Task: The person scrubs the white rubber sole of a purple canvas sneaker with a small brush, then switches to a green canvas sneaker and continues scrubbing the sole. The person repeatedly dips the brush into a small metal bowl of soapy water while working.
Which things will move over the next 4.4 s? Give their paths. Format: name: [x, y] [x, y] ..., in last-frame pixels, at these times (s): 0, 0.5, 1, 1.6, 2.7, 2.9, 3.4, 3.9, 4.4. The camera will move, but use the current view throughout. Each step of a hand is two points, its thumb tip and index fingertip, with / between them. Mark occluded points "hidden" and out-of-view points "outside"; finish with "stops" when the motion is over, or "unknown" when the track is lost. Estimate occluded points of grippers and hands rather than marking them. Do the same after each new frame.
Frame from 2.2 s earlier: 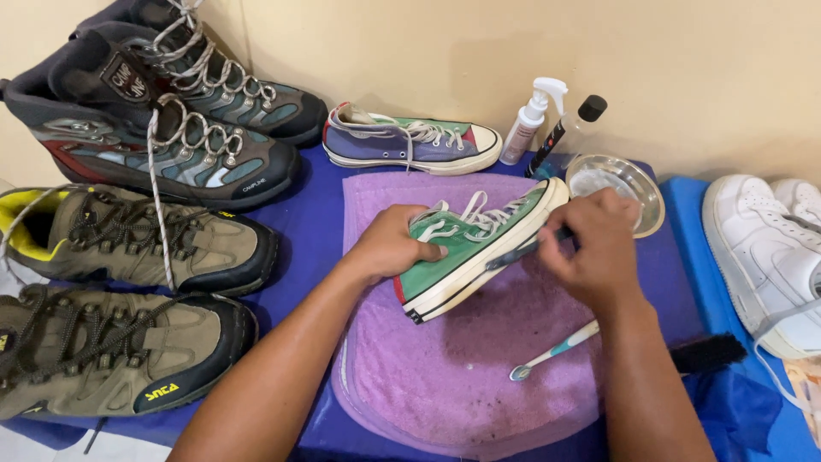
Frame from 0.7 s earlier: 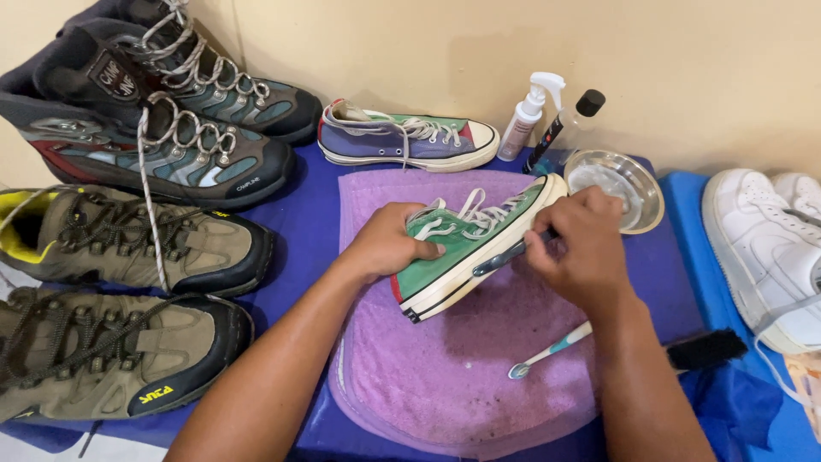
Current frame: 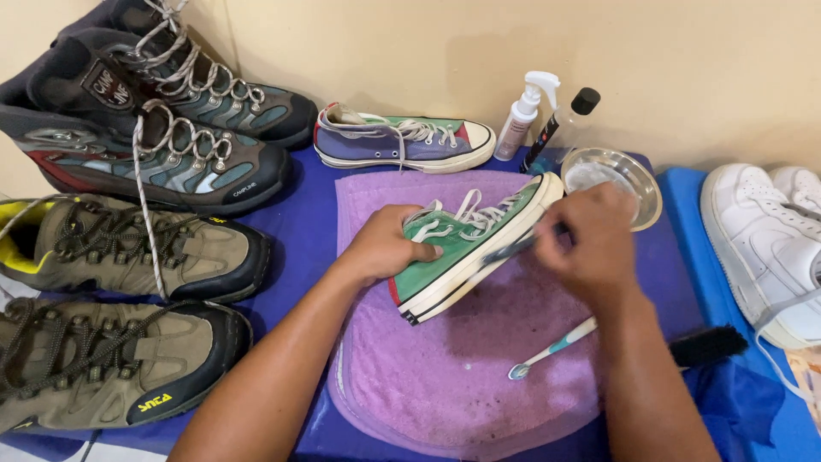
small black scrubbing brush: [521, 245] [520, 244] [572, 212] [513, 252] [546, 226] [621, 204] [619, 208] [644, 175] [582, 213]
right hand: [537, 233]/[548, 226] [540, 229]/[550, 226] [597, 204]/[608, 203] [535, 236]/[544, 237] [571, 213]/[574, 213] [614, 200]/[619, 202] [642, 207]/[665, 220] [677, 186]/[688, 201] [621, 201]/[623, 217]

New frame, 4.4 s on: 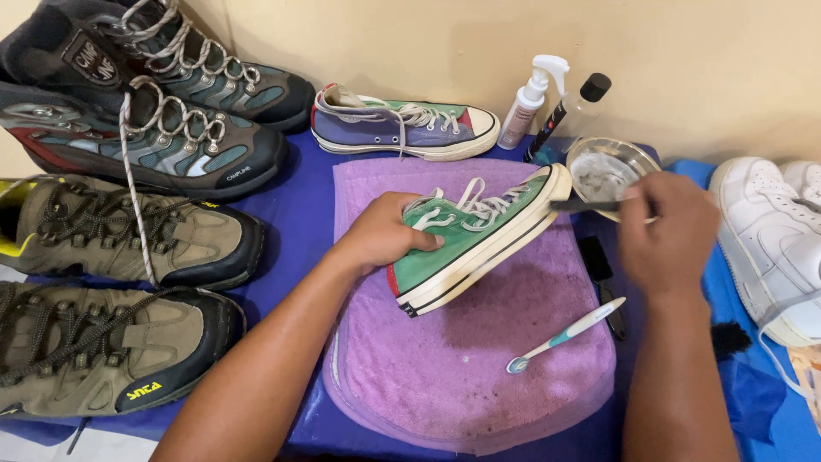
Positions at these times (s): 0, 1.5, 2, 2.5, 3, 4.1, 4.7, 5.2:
small black scrubbing brush: [589, 205] [573, 215] [528, 237] [520, 236] [579, 209] [510, 251] [543, 228] [514, 247]
right hand: [630, 193]/[631, 210] [605, 201]/[610, 202] [554, 216]/[562, 216] [546, 217]/[553, 221] [615, 198]/[623, 207] [538, 234]/[546, 231] [577, 210]/[584, 215] [547, 226]/[557, 236]

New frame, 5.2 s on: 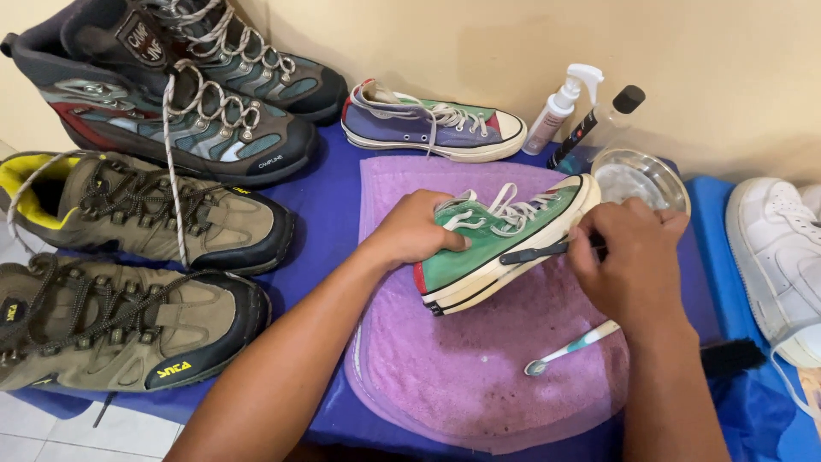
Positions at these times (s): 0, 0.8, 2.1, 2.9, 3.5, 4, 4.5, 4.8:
small black scrubbing brush: [540, 252] [524, 260] [515, 265] [523, 262] [495, 283] [545, 256] [525, 272] [547, 258]
right hand: [575, 232]/[585, 243] [551, 239]/[566, 245] [544, 240]/[557, 248] [561, 237]/[568, 256] [519, 257]/[529, 261] [572, 239]/[582, 236] [543, 252]/[556, 250] [567, 241]/[576, 238]

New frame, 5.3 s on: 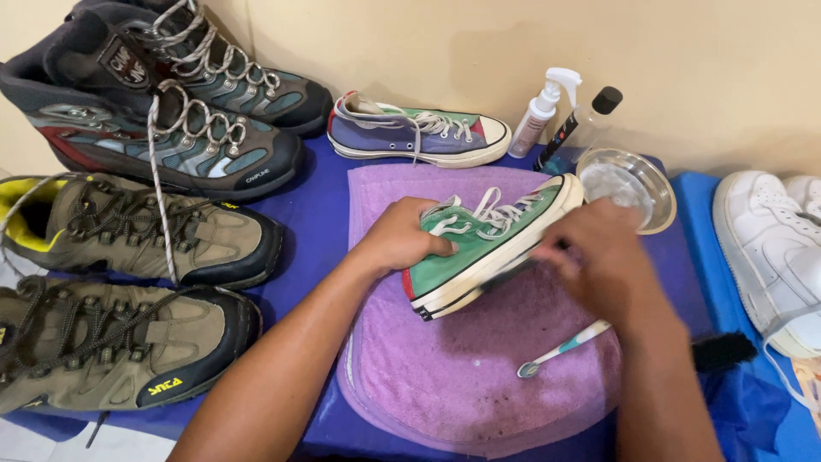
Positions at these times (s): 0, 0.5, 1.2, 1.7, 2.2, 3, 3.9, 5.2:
small black scrubbing brush: [514, 271] [530, 261] [576, 235] [598, 214] [590, 220] [598, 215] [600, 211] [593, 223]
right hand: [532, 259]/[544, 248] [552, 246]/[557, 238] [601, 218]/[609, 221] [621, 205]/[621, 211] [608, 211]/[606, 233] [621, 208]/[618, 235] [618, 214]/[617, 238] [611, 224]/[612, 255]

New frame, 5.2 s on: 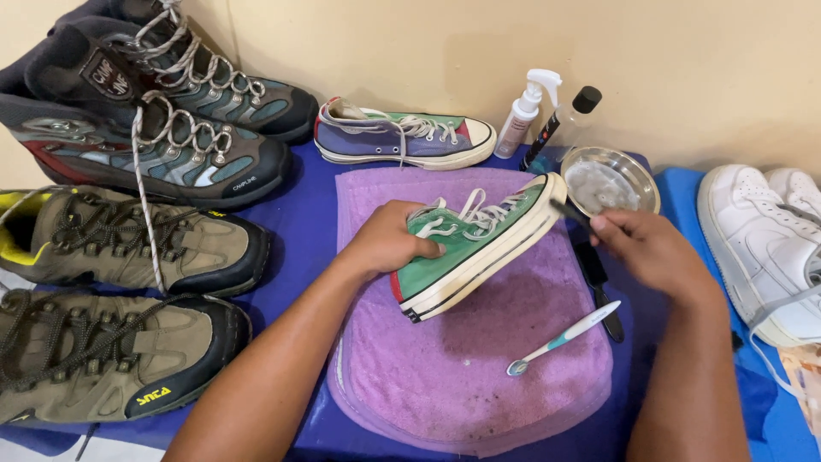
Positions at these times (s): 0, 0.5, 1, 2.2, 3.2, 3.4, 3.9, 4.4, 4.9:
green canvas sneaker: [475, 243] [476, 242] [479, 244] [469, 223] [472, 227] stops
small black scrubbing brush: [577, 218] [613, 200] [622, 192] [509, 234] [473, 266] [478, 260] [439, 292] [485, 262] [481, 263]
left hand: [440, 253]/[438, 240] [441, 252]/[439, 238] [444, 247]/[434, 235] [428, 219]/[426, 202] [428, 223]/[423, 210] stops
right hand: [594, 219]/[597, 249] [638, 216]/[635, 215] [648, 210]/[641, 201] [531, 230]/[558, 252] [491, 260]/[518, 278] [495, 263]/[519, 279] [458, 283]/[485, 299] [500, 257]/[522, 276] [504, 262]/[512, 266]

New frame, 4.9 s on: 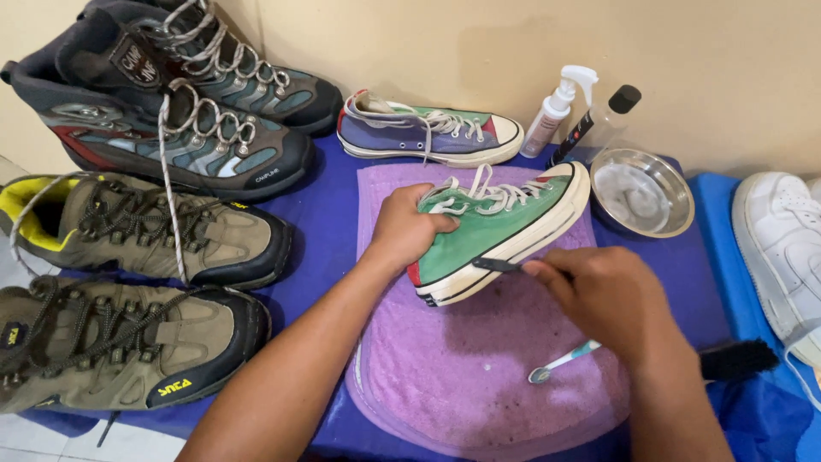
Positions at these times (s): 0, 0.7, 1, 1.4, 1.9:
small black scrubbing brush: [507, 267] [522, 259] [529, 258] [527, 263] [545, 236]
right hand: [531, 268]/[539, 272] [541, 253]/[557, 270] [537, 261]/[549, 269] [545, 262]/[549, 258] [568, 235]/[588, 261]

